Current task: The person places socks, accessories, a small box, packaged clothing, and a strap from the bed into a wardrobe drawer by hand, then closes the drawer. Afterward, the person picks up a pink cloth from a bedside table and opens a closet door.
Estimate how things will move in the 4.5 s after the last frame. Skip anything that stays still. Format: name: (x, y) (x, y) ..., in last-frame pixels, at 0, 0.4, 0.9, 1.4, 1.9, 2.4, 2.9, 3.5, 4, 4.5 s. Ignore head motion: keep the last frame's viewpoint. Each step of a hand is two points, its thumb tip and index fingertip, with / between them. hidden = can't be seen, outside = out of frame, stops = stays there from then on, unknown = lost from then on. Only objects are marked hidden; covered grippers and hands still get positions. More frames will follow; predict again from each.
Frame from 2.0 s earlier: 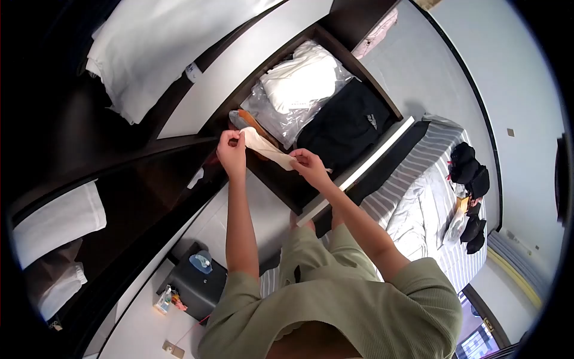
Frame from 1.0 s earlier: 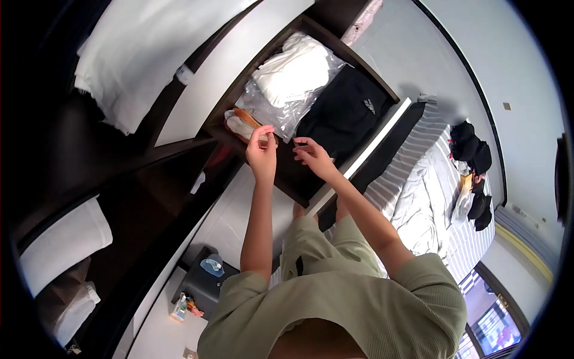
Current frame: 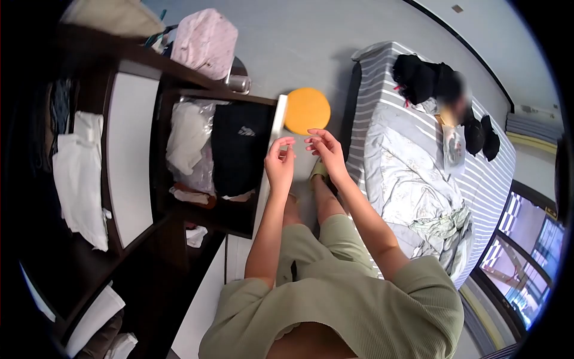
white sock: hidden hidden hidden (432, 108) (429, 107) (432, 116) (425, 127) (408, 121) (367, 122) (279, 149)
left hand: (290, 148)/(290, 139) (365, 127)/(364, 114) (414, 135)/(416, 127) (416, 138)/(417, 132) (422, 113)/(418, 110) (422, 112)/(420, 110) (425, 126)/(425, 123) (400, 113)/(400, 105) (353, 113)/(351, 101) (240, 150)/(233, 140)
right hand: (315, 140)/(310, 132) (385, 125)/(381, 118) (427, 137)/(425, 132) (429, 133)/(426, 127) (427, 112)/(420, 106) (430, 123)/(427, 116) (431, 133)/(430, 131) (429, 131)/(427, 127) (398, 130)/(397, 127) (313, 156)/(316, 154)

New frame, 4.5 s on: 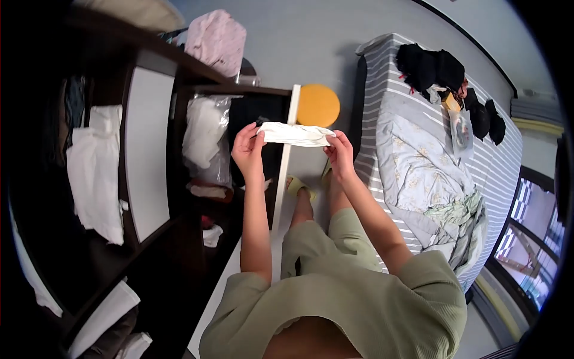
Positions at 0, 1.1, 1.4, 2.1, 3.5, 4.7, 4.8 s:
white sock: (296, 135) (205, 197) (204, 187) (204, 187) (204, 187) hidden hidden
left hand: (261, 132)/(254, 123) (171, 208)/(167, 203) (181, 211)/(178, 206) (210, 190)/(209, 184) (402, 94)/(404, 91) (429, 110)/(429, 109) (430, 110)/(430, 109)
right hand: (329, 137)/(332, 135) (216, 207)/(217, 198) (225, 204)/(225, 195) (237, 185)/(233, 176) (418, 99)/(414, 93) (439, 106)/(436, 102) (440, 106)/(437, 102)

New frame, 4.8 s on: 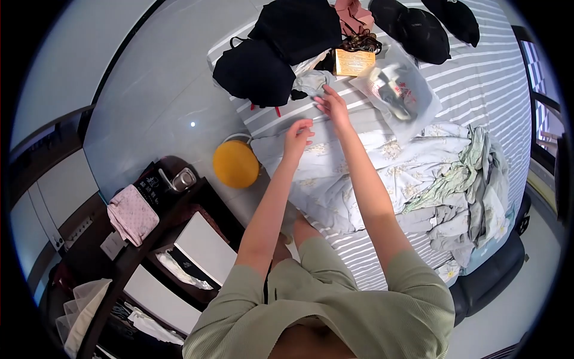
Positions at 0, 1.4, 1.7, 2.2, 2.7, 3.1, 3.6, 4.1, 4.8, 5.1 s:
light gray sock: (312, 83) (278, 149) (245, 169) (216, 209) (202, 241) (208, 266) (217, 293) (210, 286) stops
left hand: (308, 128)/(311, 121) (245, 145)/(258, 130) (197, 183)/(208, 166) (179, 240)/(184, 233) (177, 275)/(180, 273) (188, 294)/(190, 291) (202, 310)/(205, 310) (199, 313)/(199, 311) (201, 309)/(199, 306) (200, 301)/(196, 298)
right hand: (326, 96)/(323, 87) (305, 154)/(301, 149) (272, 170)/(267, 169) (217, 207)/(215, 207) (191, 246)/(190, 246) (195, 283)/(195, 280) (208, 314)/(207, 314) (216, 307)/(208, 304) (215, 307)/(210, 305) (209, 305)/(203, 302)

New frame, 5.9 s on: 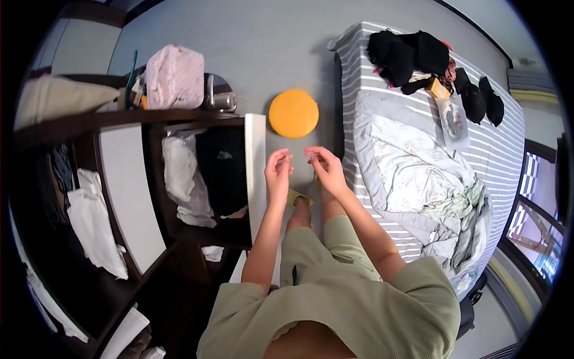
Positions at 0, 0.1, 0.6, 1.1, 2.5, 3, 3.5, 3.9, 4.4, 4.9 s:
black ankle sock: (411, 88) (411, 88) (411, 88) (411, 88) (417, 99) (417, 116) (401, 116) (377, 109) (324, 121) (248, 170)
left hand: (287, 158)/(288, 152) (307, 145)/(307, 139) (389, 112)/(390, 107) (411, 118)/(412, 115) (412, 92)/(409, 91) (422, 101)/(419, 100) (397, 99)/(396, 96) (367, 94)/(365, 92) (306, 113)/(307, 115) (213, 177)/(212, 172)
right hand: (315, 159)/(309, 150) (331, 149)/(326, 140) (398, 121)/(397, 112) (419, 125)/(419, 117) (415, 100)/(415, 102) (432, 119)/(427, 114) (430, 124)/(423, 117) (410, 108)/(403, 101) (353, 112)/(344, 107) (259, 165)/(255, 160)

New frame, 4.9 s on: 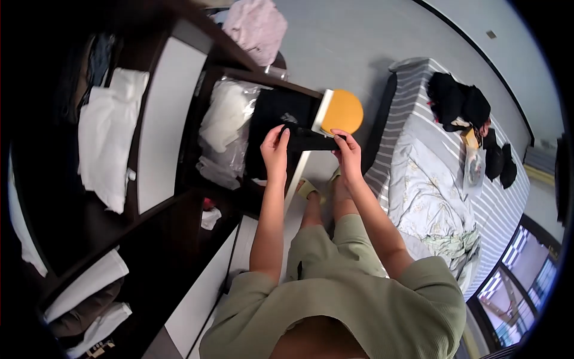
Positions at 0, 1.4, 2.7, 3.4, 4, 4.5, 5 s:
black ankle sock: (310, 140) (215, 171) stops
left hand: (287, 131)/(285, 125) (203, 190)/(199, 186) (309, 149)/(312, 142) (427, 142)/(429, 142) (451, 158)/(452, 158) (451, 149)/(452, 146) (459, 131)/(459, 126)
right hand: (336, 138)/(332, 131) (236, 194)/(236, 184) (331, 150)/(329, 138) (439, 150)/(439, 142) (459, 167)/(458, 161) (461, 162)/(459, 156) (461, 131)/(461, 127)

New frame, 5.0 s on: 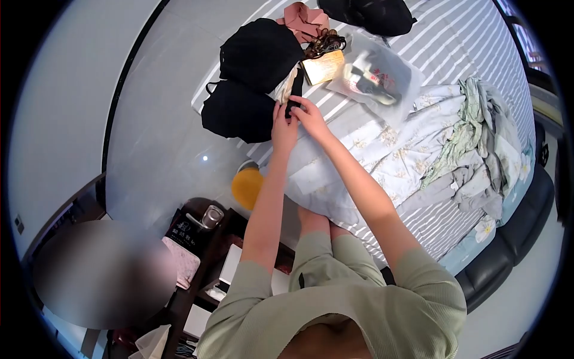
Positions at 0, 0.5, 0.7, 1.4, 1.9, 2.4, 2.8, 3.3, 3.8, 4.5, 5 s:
white sock: (278, 91) (281, 90) (287, 91) (323, 126) (322, 170) (308, 226) (275, 257) (244, 297) (243, 315) (256, 329) (266, 329)
cream sock: (288, 85) (291, 76) (295, 79) (341, 120) (332, 125) stops
thin black sock: (297, 86) (299, 80) (302, 83) (324, 98) (320, 105) stops
left hand: (293, 114)/(286, 103) (296, 106)/(286, 95) (301, 111)/(293, 101) (324, 150)/(316, 133) (324, 180)/(316, 169) (302, 229)/(298, 223) (268, 259)/(267, 255) (236, 298)/(236, 294) (238, 318)/(236, 313) (258, 330)/(255, 326) (260, 329)/(260, 329)
right hand: (293, 109)/(289, 99) (286, 96)/(285, 83) (293, 100)/(293, 89) (329, 146)/(331, 132) (329, 198)/(330, 178) (324, 220)/(326, 206) (284, 244)/(280, 229) (257, 286)/(248, 279) (246, 306)/(245, 301) (254, 323)/(247, 321) (271, 321)/(269, 321)

